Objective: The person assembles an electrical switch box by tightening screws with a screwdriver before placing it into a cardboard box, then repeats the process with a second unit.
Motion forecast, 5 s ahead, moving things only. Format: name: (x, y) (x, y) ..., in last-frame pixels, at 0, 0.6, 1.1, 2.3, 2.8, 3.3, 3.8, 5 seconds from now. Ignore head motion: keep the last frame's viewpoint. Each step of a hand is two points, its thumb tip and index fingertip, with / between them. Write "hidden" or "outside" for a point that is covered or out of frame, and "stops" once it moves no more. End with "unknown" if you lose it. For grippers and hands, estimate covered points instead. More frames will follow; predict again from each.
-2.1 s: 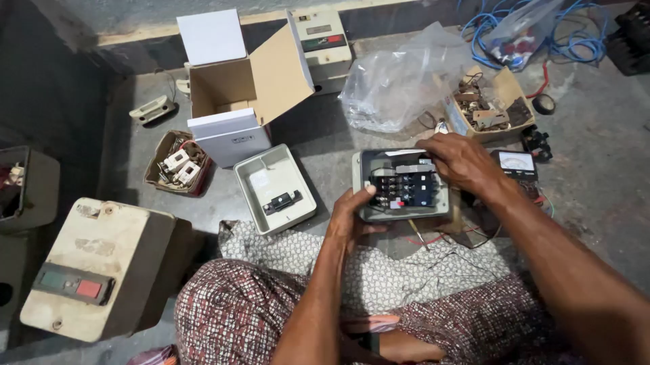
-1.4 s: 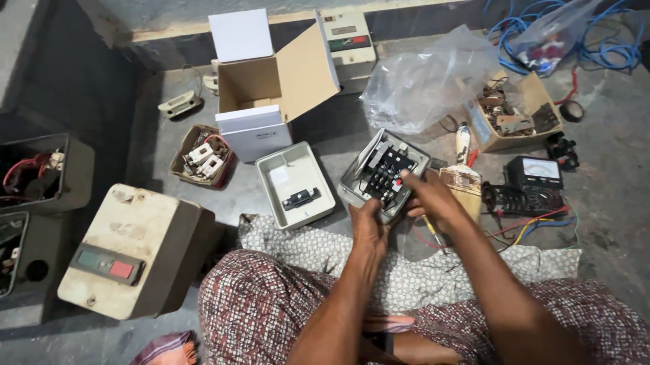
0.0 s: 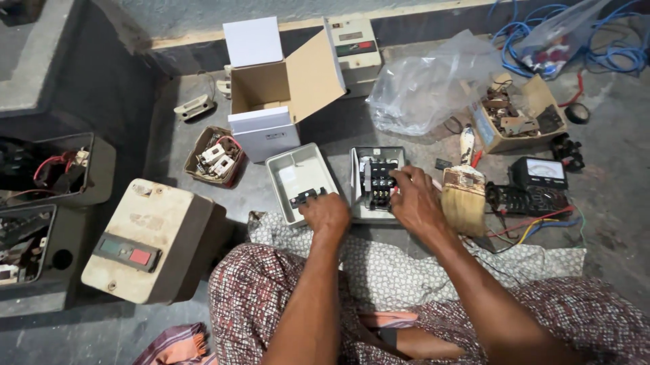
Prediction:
grey switch box base with black contactor: (377, 185) (373, 194) (373, 194) (373, 194) (373, 194) (365, 197) stops
light grey switch box cover with green and red buttons: (302, 184) (340, 177) (396, 177) (396, 173) (424, 179) (386, 181) (380, 184) (381, 183)
left hand: (338, 206)/(333, 208) (334, 170)/(341, 163) (345, 183)/(352, 180) (382, 214)/(367, 180) (396, 202)/(376, 178) (337, 180)/(357, 189) (342, 179)/(358, 187) (366, 197)/(366, 199)
right hand: (396, 195)/(393, 174) (386, 181)/(376, 183) (414, 168)/(405, 158) (405, 167)/(410, 151) (410, 185)/(461, 151) (365, 184)/(418, 142) (356, 189)/(407, 147) (353, 183)/(394, 150)

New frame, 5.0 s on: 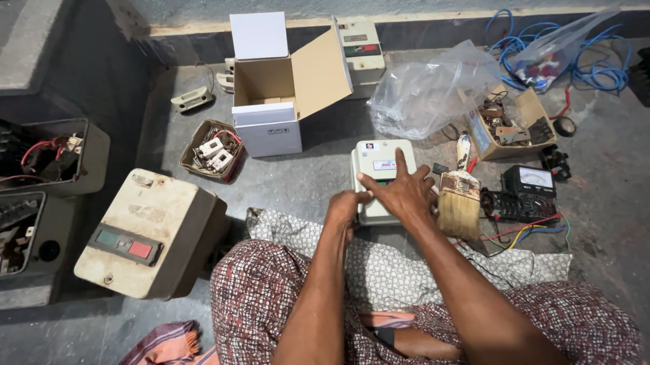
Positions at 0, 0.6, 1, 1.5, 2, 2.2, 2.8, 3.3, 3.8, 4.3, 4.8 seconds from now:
left hand: (369, 195)/(368, 198) (334, 183)/(357, 193) (335, 178)/(357, 192) (336, 178)/(357, 191) (359, 182)/(363, 187) (372, 186)/(372, 190) (378, 204)/(367, 210) (373, 198)/(362, 205) (372, 146)/(359, 163) (369, 146)/(356, 160) (369, 159)/(364, 177)
right hand: (358, 180)/(400, 149) (356, 198)/(404, 153) (360, 193)/(403, 151) (360, 195)/(403, 153) (360, 195)/(399, 155) (373, 192)/(405, 156) (408, 197)/(409, 203) (406, 193)/(406, 201) (404, 150)/(398, 162) (401, 152)/(401, 162) (409, 158)/(405, 180)

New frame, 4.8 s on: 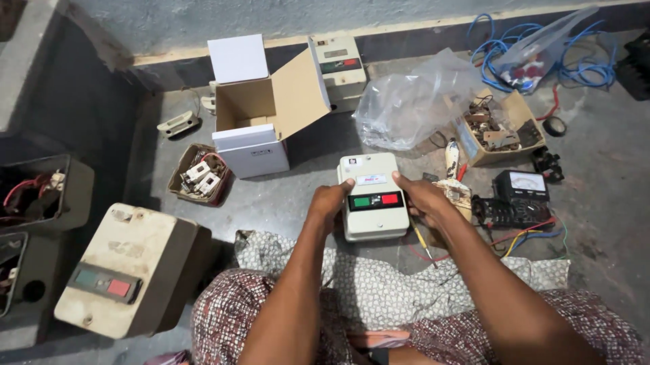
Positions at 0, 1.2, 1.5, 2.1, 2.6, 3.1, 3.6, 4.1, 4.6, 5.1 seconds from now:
green-handled screwdriver with yellow shaft: (417, 232) (417, 232) (422, 241) (424, 203) (426, 156) (423, 182) (421, 191) (419, 190) (416, 192) (404, 205)
left hand: (351, 181)/(350, 199) (358, 204)/(353, 214) (360, 218)/(346, 212) (360, 217)/(343, 212) (363, 217)/(342, 208) (363, 227)/(369, 216) (376, 236)/(378, 220) stops
right hand: (393, 176)/(392, 197) (413, 206)/(412, 201) (409, 204)/(408, 202) (409, 205)/(408, 198) (424, 160)/(455, 108) (425, 186)/(453, 137) (419, 195)/(455, 153) (417, 193)/(450, 151) (412, 195)/(443, 154) (399, 208)/(418, 176)

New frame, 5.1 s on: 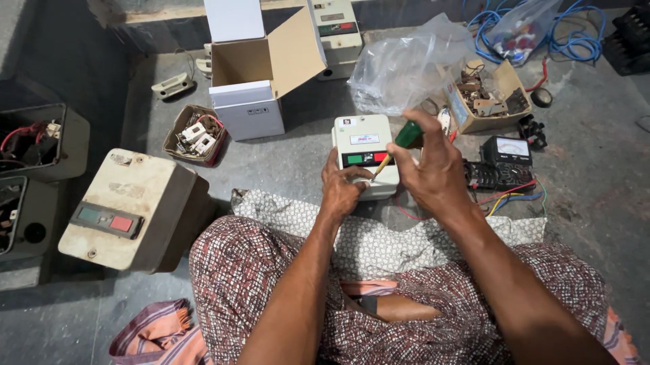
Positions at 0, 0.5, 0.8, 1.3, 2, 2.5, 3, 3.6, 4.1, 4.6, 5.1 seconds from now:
right hand: (392, 146)/(410, 111) (388, 147)/(404, 108) (390, 146)/(398, 106) (389, 139)/(395, 109) (386, 143)/(387, 116) (393, 151)/(385, 118) (390, 144)/(392, 115) (395, 146)/(396, 116) (397, 146)/(401, 115) (395, 148)/(391, 121) (398, 144)/(405, 122)

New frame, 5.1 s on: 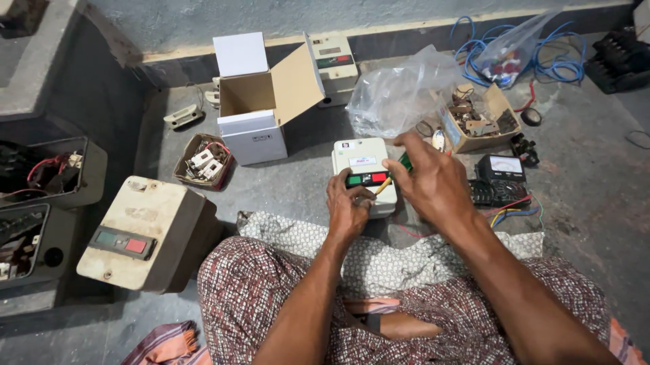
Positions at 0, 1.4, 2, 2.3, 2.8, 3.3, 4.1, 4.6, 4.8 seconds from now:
left hand: (370, 205)/(373, 197) (382, 197)/(381, 179) (362, 156)/(370, 145) (358, 140)/(366, 143) (364, 138)/(366, 143) (383, 180)/(386, 166) (381, 170)/(383, 163) (383, 171)/(381, 154) (383, 158)/(383, 171)
right hand: (390, 166)/(395, 146) (381, 170)/(388, 140) (388, 169)/(387, 135) (386, 168)/(387, 136) (387, 168)/(383, 133) (388, 164)/(387, 131) (385, 165)/(381, 131) (387, 158)/(389, 129) (388, 155)/(393, 130)

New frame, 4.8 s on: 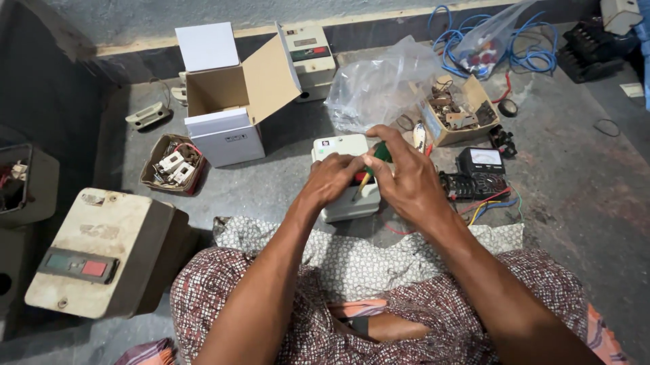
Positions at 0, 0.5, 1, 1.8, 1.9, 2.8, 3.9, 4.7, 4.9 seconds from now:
green-handled screwdriver with yellow shaft: (370, 170) (372, 170) (372, 173) (364, 169) (365, 170) (362, 170) (360, 180) (374, 169) (371, 160)
left hand: (363, 157)/(364, 170) (348, 177)/(348, 156) (351, 190)/(348, 161) (349, 187)/(356, 168) (349, 187)/(356, 168) (348, 191)/(358, 169) (357, 188)/(357, 168) (351, 182)/(349, 161) (352, 182)/(342, 157)
right hand: (368, 156)/(373, 129) (371, 155)/(371, 127) (370, 163)/(366, 127) (363, 160)/(358, 121) (366, 161)/(363, 125) (360, 163)/(357, 132) (369, 129)/(370, 161) (363, 139)/(394, 118) (366, 153)/(380, 115)

